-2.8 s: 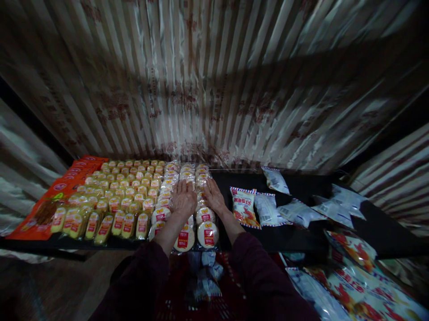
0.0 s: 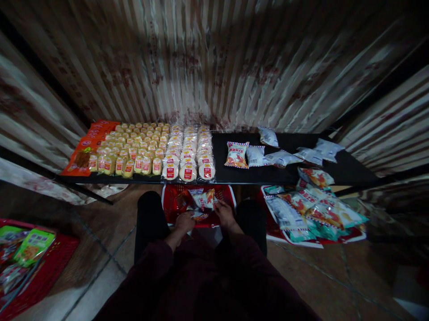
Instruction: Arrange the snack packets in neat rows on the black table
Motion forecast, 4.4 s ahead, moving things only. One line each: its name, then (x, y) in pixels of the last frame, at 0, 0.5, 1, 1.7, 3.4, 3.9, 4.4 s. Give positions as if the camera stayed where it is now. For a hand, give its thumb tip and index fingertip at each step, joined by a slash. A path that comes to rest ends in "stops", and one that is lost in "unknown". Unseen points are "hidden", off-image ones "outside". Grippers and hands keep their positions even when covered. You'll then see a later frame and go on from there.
white and orange snack packet with striped edges: (203, 199) (200, 203) (199, 207) (202, 202) (203, 200) (203, 198) (199, 201)
right hand: (214, 200)/(212, 202) (212, 202)/(210, 204) (205, 211)/(206, 208) (210, 200)/(211, 201) (212, 201)/(214, 204) (212, 203)/(215, 202) (205, 209)/(207, 204)

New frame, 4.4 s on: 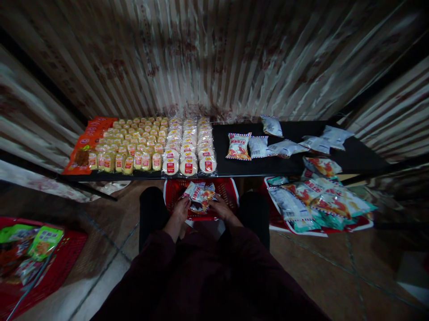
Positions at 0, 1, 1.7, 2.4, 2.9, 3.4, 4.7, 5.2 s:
white and orange snack packet with striped edges: (200, 195) (203, 201) (204, 199) (205, 202) (205, 198) (204, 200) (205, 202) (207, 203)
left hand: (191, 195)/(186, 197) (201, 195)/(198, 193) (200, 192)/(197, 193) (193, 188)/(192, 192) (204, 195)/(203, 196) (199, 194)/(199, 197) (203, 196)/(201, 197) (203, 197)/(202, 197)

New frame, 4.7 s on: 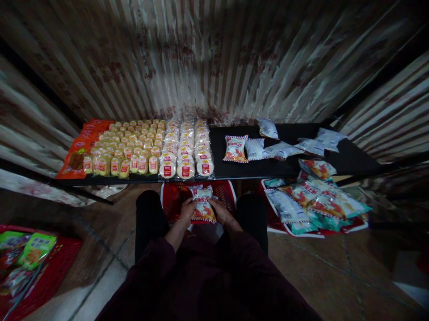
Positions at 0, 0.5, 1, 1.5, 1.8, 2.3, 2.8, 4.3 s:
white and orange snack packet with striped edges: (202, 204) (205, 206) (205, 209) (209, 208) (213, 201) (219, 198) (214, 196) (210, 198)
left hand: (200, 198)/(198, 199) (201, 199)/(199, 200) (200, 198)/(200, 201) (201, 200)/(201, 203) (203, 192)/(196, 185) (208, 195)/(209, 186) (207, 196)/(204, 183) (204, 194)/(204, 182)
right hand: (207, 199)/(205, 198) (209, 198)/(208, 198) (211, 202)/(207, 200) (216, 202)/(210, 199) (218, 194)/(212, 191) (221, 187)/(212, 185) (223, 185)/(213, 183) (221, 192)/(218, 187)

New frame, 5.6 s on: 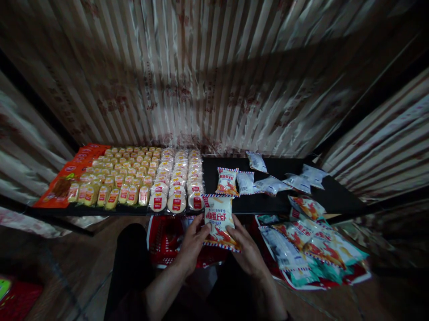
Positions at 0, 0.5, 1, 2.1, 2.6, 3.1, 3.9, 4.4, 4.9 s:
white and orange snack packet with striped edges: (220, 221) (216, 213) (218, 202) (210, 170) (216, 172) (218, 168) (215, 162) (214, 159) (212, 157)
left hand: (210, 223)/(209, 213) (212, 216)/(209, 210) (216, 207)/(212, 201) (207, 175)/(205, 169) unknown
right hand: (229, 225)/(226, 211) (224, 217)/(219, 205) (224, 206)/(219, 198) (214, 169)/(212, 168) (219, 173)/(218, 174) (221, 169)/(221, 169) (218, 162)/(219, 163) (217, 161)/(219, 160) (215, 159)/(219, 155)

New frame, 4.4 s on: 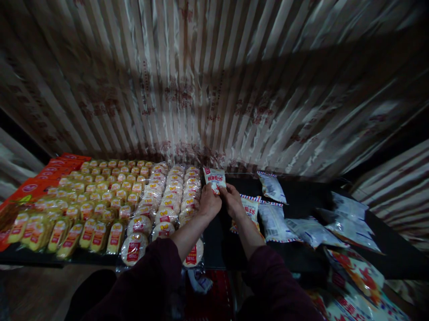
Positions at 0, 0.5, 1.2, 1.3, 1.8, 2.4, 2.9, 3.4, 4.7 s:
white and orange snack packet with striped edges: (215, 182) (213, 178) (210, 176) stops
right hand: (219, 186)/(222, 182) (217, 181)/(222, 175) (217, 179)/(219, 175) (216, 179)/(217, 175) (213, 181)/(213, 177) (215, 181)/(214, 175) (195, 179)/(192, 173) (190, 178)/(188, 176) (196, 202)/(194, 195)

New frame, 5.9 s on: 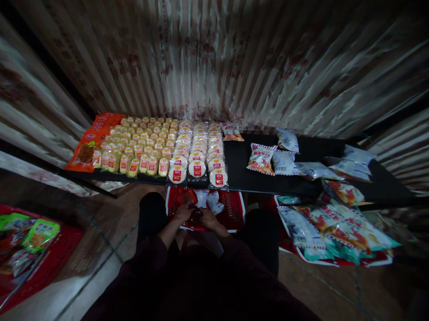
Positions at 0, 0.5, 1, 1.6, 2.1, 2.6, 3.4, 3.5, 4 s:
right hand: (198, 215)/(195, 213) (195, 213)/(192, 212) (204, 202)/(205, 202) (209, 205)/(210, 201) (209, 207)/(210, 200) (207, 213)/(210, 202) (208, 210)/(209, 210) stops

